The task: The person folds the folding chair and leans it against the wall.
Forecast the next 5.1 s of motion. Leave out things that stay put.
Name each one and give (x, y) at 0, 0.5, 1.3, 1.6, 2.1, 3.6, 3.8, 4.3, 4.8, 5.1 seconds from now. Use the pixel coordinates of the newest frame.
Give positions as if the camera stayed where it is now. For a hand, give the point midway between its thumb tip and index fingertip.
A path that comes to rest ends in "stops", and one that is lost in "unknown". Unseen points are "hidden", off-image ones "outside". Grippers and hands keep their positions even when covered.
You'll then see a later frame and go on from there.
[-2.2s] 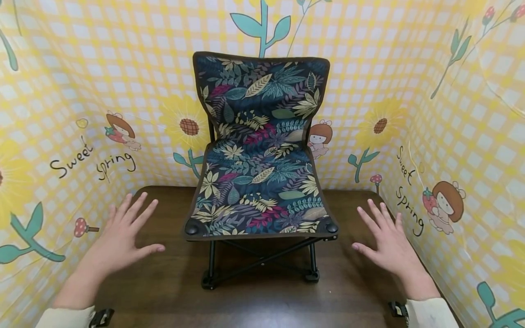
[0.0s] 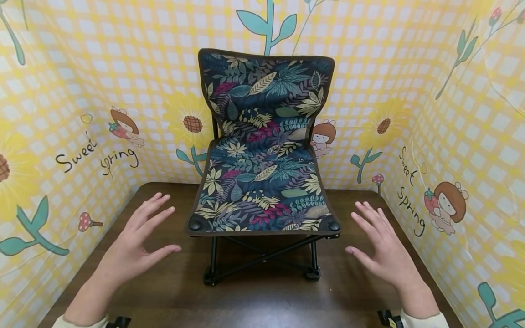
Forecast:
left hand: (168, 229) (175, 231) (188, 234) (189, 233) (193, 232) (195, 231) (196, 230) (197, 230) (198, 227) (199, 225)
right hand: (340, 231) (337, 231) (329, 231) (325, 231) (322, 231) (317, 231) (316, 231) (313, 231) (311, 228) (309, 225)

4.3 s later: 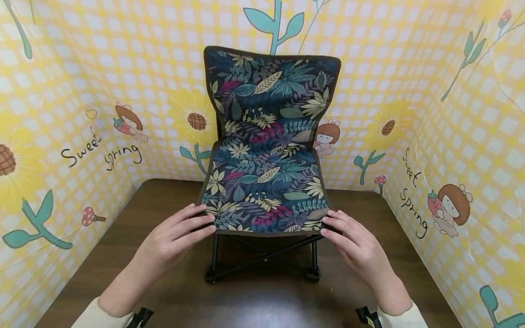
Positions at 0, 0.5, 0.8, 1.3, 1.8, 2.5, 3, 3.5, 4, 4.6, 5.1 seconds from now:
left hand: (200, 229) (202, 226) (202, 224) (203, 220) (205, 215) (212, 209) (212, 202) (215, 198) (217, 194) (222, 191) (228, 186)

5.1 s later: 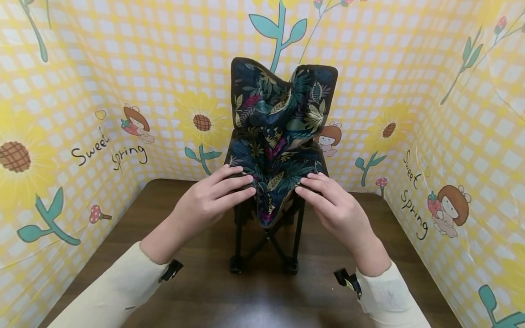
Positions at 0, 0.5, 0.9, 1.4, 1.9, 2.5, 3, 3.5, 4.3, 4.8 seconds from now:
left hand: (238, 190) (244, 188) (250, 187) (252, 186) (253, 186) (258, 185) (260, 184) (254, 185) (252, 189) (239, 185)
right hand: (294, 193) (291, 190) (286, 187) (281, 185) (277, 184) (275, 182) (272, 180) (274, 181) (283, 185) (299, 183)

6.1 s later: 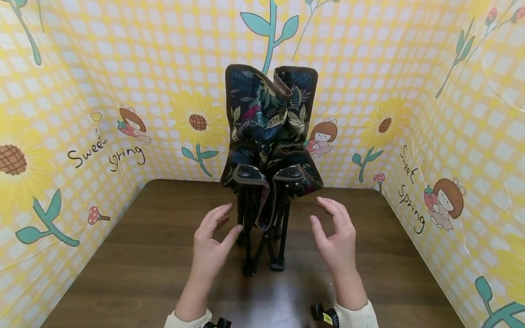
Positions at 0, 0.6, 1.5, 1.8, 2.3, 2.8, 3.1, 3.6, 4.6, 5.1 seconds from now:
left hand: (228, 216) (234, 227) (245, 240) (247, 242) (238, 239) (239, 239) (241, 238) (241, 237) (244, 231) (245, 226)
right hand: (306, 207) (294, 218) (281, 226) (280, 227) (277, 229) (276, 232) (276, 233) (275, 231) (276, 222) (276, 218)

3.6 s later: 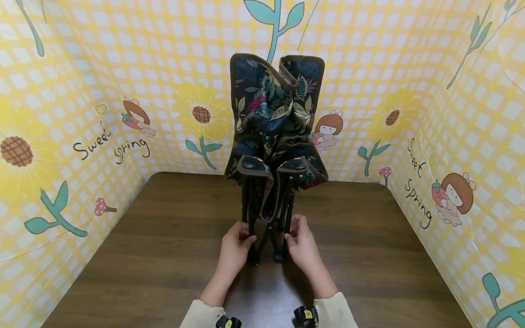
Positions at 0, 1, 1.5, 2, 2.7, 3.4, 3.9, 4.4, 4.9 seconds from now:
leaf-patterned folding chair: (272, 151) (275, 147) (275, 144) (276, 143) (276, 140) (277, 137) (275, 135) stops
left hand: (245, 230) (248, 224) (248, 220) (249, 216) (249, 211) (250, 209) (249, 206) (249, 200) (249, 199)
right hand: (279, 225) (280, 216) (280, 212) (280, 209) (280, 206) (279, 203) (278, 200) stops

